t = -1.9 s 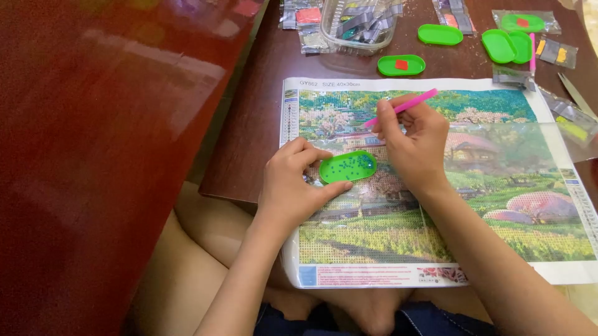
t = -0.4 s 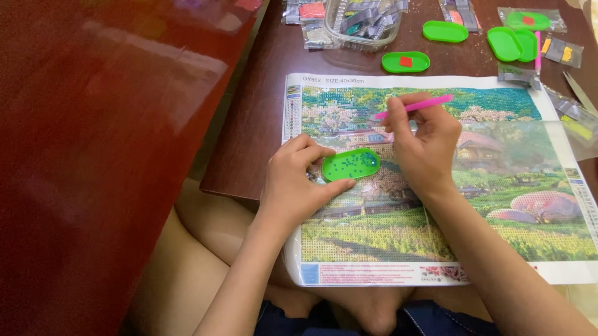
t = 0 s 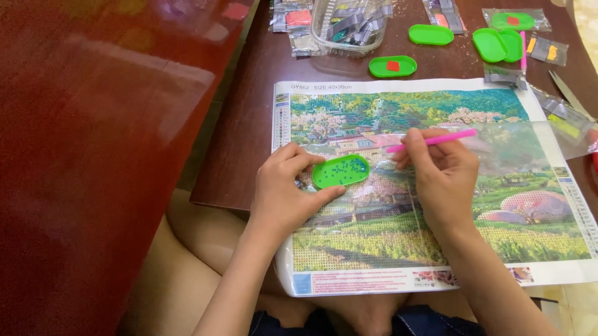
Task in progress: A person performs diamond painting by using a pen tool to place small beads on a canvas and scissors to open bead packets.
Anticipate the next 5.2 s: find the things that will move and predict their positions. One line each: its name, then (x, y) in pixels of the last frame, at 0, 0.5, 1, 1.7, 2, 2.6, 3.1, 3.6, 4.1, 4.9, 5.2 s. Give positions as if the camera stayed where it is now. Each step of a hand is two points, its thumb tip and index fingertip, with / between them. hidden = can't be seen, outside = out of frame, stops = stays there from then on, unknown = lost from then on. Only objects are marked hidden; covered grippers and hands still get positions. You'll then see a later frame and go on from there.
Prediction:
pink diamond painting pen: (431, 141) (430, 147) (426, 148) (425, 147) (430, 146) (426, 153) (423, 153) (419, 142) (413, 122) (417, 147) (431, 147)
right hand: (413, 132)/(404, 141) (411, 136)/(402, 149) (410, 136)/(400, 150) (406, 138)/(398, 149) (410, 136)/(400, 142) (411, 139)/(396, 140) (408, 139)/(391, 141) (401, 132)/(387, 133) (390, 116)/(378, 117) (397, 145)/(388, 143) (411, 140)/(400, 140)

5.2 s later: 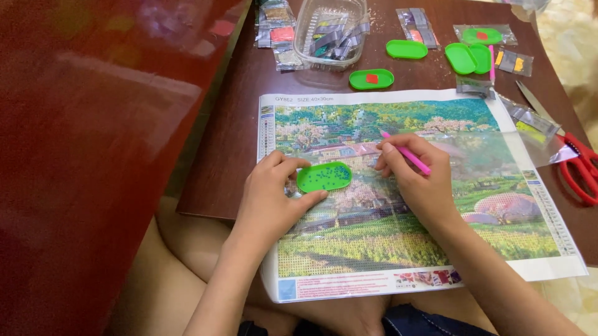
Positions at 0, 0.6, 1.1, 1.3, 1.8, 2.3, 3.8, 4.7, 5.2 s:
pink diamond painting pen: (405, 152) (406, 154) (391, 155) (385, 157) (379, 166) (376, 174) (381, 174) stops
green tray with blue beads: (323, 177) (329, 179) (329, 178) (331, 180) (343, 184) (345, 185) (348, 180) stops
left hand: (323, 198)/(308, 171) (327, 199)/(313, 170) (327, 198)/(312, 168) (328, 199)/(315, 170) (338, 203)/(327, 173) (340, 200)/(328, 173) (341, 197)/(329, 161) (345, 190)/(343, 160) (344, 189)/(344, 159)
right hand: (386, 146)/(376, 146) (384, 150)/(379, 146) (355, 183)/(367, 152) (348, 189)/(357, 149) (343, 198)/(351, 155) (346, 206)/(350, 165) (352, 200)/(357, 167) stops

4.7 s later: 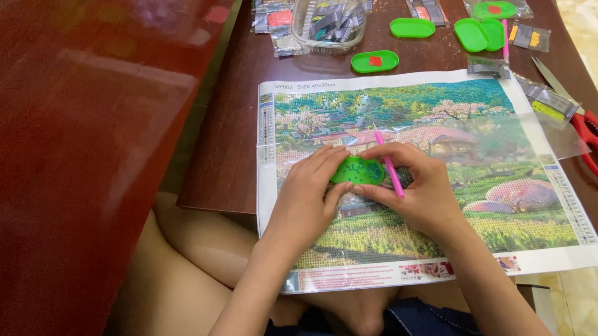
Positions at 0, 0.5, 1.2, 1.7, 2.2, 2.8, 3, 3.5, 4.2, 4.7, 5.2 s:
pink diamond painting pen: (389, 163) (390, 161) (389, 161) (389, 163) (390, 163) (391, 158) (391, 137) (370, 118) (366, 122) (367, 124) (368, 127)
right hand: (356, 192)/(363, 157) (357, 190)/(364, 156) (358, 191)/(363, 157) (358, 190)/(365, 158) (358, 189)/(366, 157) (358, 186)/(365, 152) (363, 148)/(368, 129) (348, 129)/(354, 113) (346, 129)/(348, 118) (346, 129)/(348, 120) (348, 131)/(344, 121)

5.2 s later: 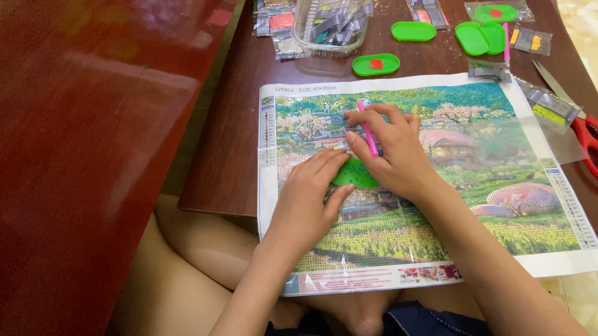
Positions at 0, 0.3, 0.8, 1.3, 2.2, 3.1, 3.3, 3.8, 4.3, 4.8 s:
pink diamond painting pen: (368, 129) (379, 132) (409, 160) (407, 160) (400, 165) (456, 77) (449, 73) (424, 171) (426, 169) (415, 158)
green tray with blue beads: (357, 174) (358, 172) (358, 171) (357, 170) (358, 174) (420, 82) (419, 74) (421, 62) stops
left hand: (353, 186)/(350, 156) (353, 185)/(350, 154) (353, 184)/(350, 153) (352, 183)/(348, 152) (353, 188)/(339, 136) (351, 194)/(329, 126) (352, 194)/(338, 133) (372, 193)/(379, 166) (366, 182)/(353, 149) unknown
right hand: (348, 132)/(345, 122) (356, 135)/(354, 125) (373, 195)/(378, 154) (374, 191)/(378, 156) (367, 193)/(372, 159) (427, 99)/(441, 79) (424, 90)/(436, 73) (408, 162)/(393, 153) (399, 175)/(408, 148) (389, 169)/(397, 141)

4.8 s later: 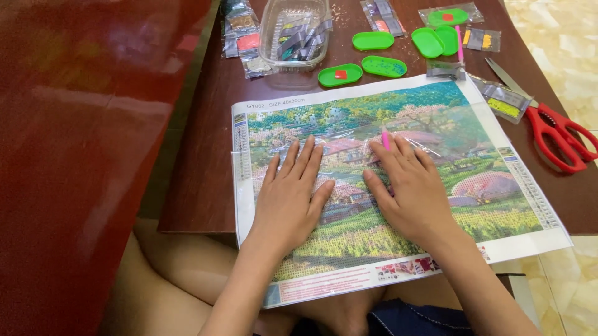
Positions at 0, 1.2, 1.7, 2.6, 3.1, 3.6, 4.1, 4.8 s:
pink diamond painting pen: (388, 159) (391, 151) (395, 150) (403, 159) stops
right hand: (364, 171)/(370, 143) (364, 171)/(368, 146) (367, 171)/(370, 148) (376, 168)/(376, 151) stops

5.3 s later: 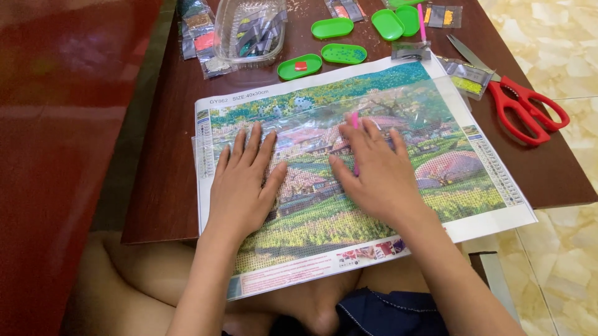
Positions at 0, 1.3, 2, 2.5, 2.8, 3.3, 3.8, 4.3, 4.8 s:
pink diamond painting pen: (355, 143) (390, 116) (386, 118) (378, 123) (386, 135) (386, 135) hidden hidden hidden
long strip of bead packets: (202, 37) (202, 37) (188, 42) (159, 75) (157, 82) (191, 45) (276, 68) (303, 67) (292, 64)
left hand: (285, 163)/(272, 134) (235, 105)/(209, 96) (233, 90)/(209, 83) (239, 136)/(224, 110) (245, 142)/(235, 109) (264, 164)/(236, 132) (259, 155)/(238, 123) (296, 75)/(295, 40) (204, 97)/(192, 80)
right hand: (329, 156)/(341, 130) (364, 130)/(377, 109) (362, 132)/(375, 111) (357, 132)/(367, 107) (282, 138)/(271, 74) (293, 24)/(288, 21) (413, 76)/(406, 79) (425, 73)/(418, 75) (434, 76)/(427, 79)

